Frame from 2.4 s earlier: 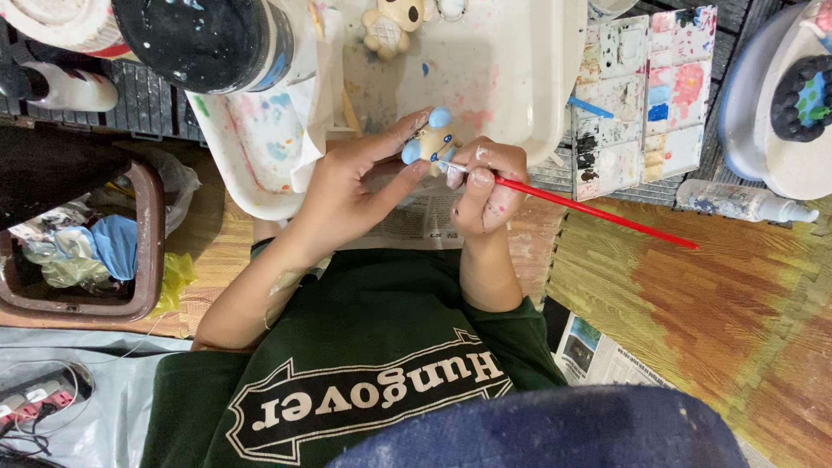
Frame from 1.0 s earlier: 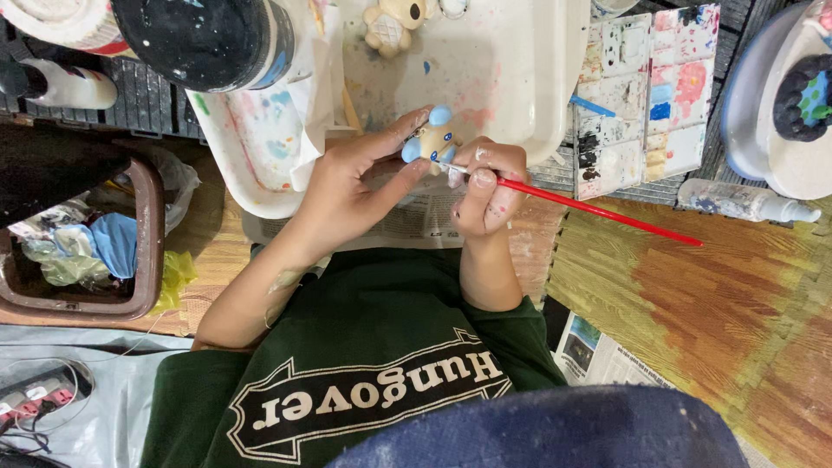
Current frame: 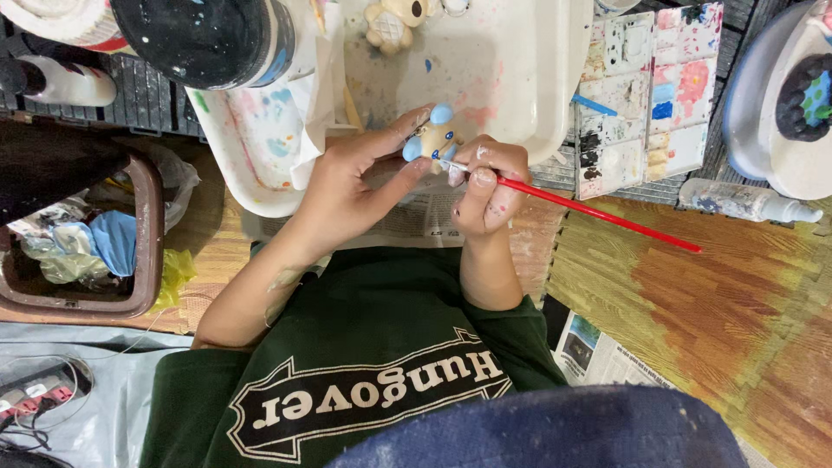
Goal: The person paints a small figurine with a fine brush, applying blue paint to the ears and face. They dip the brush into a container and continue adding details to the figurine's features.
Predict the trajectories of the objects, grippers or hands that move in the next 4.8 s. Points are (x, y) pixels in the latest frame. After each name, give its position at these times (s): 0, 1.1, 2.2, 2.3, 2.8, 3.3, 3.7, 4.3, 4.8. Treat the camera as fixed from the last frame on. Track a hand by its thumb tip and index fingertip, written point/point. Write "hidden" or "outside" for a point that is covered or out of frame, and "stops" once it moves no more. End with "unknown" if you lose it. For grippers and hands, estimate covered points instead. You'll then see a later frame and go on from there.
small beige figurine with blue ears: (434, 139) (433, 139) (434, 139) (434, 139) (424, 134) (423, 141) (429, 128) (432, 149) (445, 161)
fine red paintbrush: (569, 203) (568, 204) (570, 204) (570, 206) (571, 204) (473, 197) (474, 195) (583, 208) (577, 216)
left hand: (424, 168)/(429, 106) (423, 167)/(427, 107) (424, 169)/(428, 107) (424, 169)/(428, 107) (401, 145)/(409, 103) (400, 152)/(415, 104) (406, 162)/(412, 102) (429, 195)/(401, 113) (445, 206)/(424, 134)
right hand: (481, 174)/(477, 156) (479, 172)/(477, 151) (483, 170)/(475, 155) (483, 169)/(477, 155) (532, 171)/(547, 144) (410, 172)/(468, 159) (412, 168)/(466, 154) (528, 186)/(512, 185) (501, 193)/(507, 179)

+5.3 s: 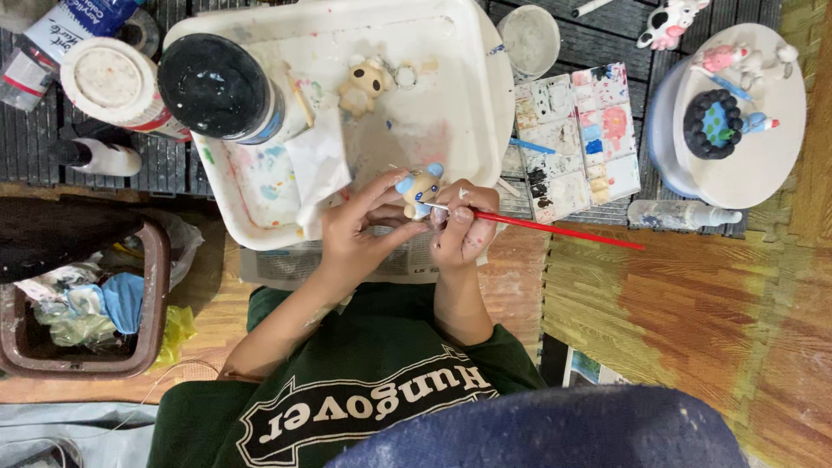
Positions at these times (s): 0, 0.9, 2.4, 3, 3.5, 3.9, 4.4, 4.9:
small beige figurine with blue ears: (420, 190) (422, 188) (422, 188) (422, 188) (422, 189) (422, 190) (406, 180) (406, 178)
fine red paintbrush: (533, 225) (536, 228) (540, 222) (540, 224) (540, 225) (540, 219) (512, 228) (465, 220)
left hand: (421, 226)/(402, 172) (424, 226)/(405, 173) (423, 227)/(404, 171) (424, 227)/(405, 172) (425, 228)/(406, 172) (422, 226)/(399, 164) (405, 212)/(382, 149) (410, 214)/(384, 147)
right hand: (461, 210)/(459, 197) (462, 212)/(460, 196) (471, 207)/(462, 199) (470, 206)/(460, 196) (470, 204)/(466, 189) (497, 211)/(488, 191) (498, 189)/(504, 177) (447, 175)/(452, 168)

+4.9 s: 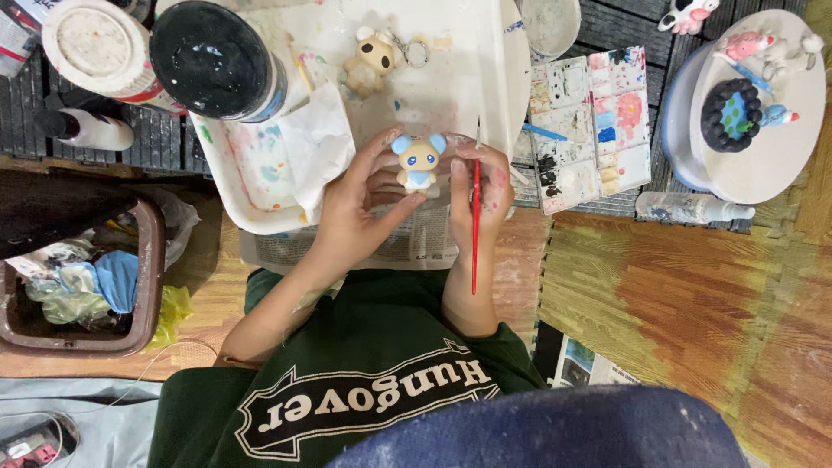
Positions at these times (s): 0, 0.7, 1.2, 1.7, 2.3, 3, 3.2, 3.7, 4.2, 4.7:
small beige figurine with blue ears: (417, 162) (427, 175) stops
fine red paintbrush: (476, 208) (540, 215) (544, 213) (545, 213) (545, 213) (547, 211) (547, 211) (547, 212) (547, 211) (564, 197)
left hand: (420, 200)/(396, 129) (430, 210)/(403, 154) (426, 206)/(409, 156) (427, 207)/(409, 157) (428, 206)/(410, 156) (428, 208)/(410, 156) (428, 209)/(410, 157) (426, 207)/(408, 157) (426, 207)/(409, 157) (416, 204)/(408, 146)
right hand: (459, 161)/(464, 153) (472, 193)/(478, 181) (469, 193)/(474, 188) (468, 192)/(471, 185) (469, 190)/(472, 181) (473, 188)/(473, 179) (475, 188)/(472, 179) (475, 189)/(472, 180) (476, 190)/(468, 181) (529, 189)/(512, 183)

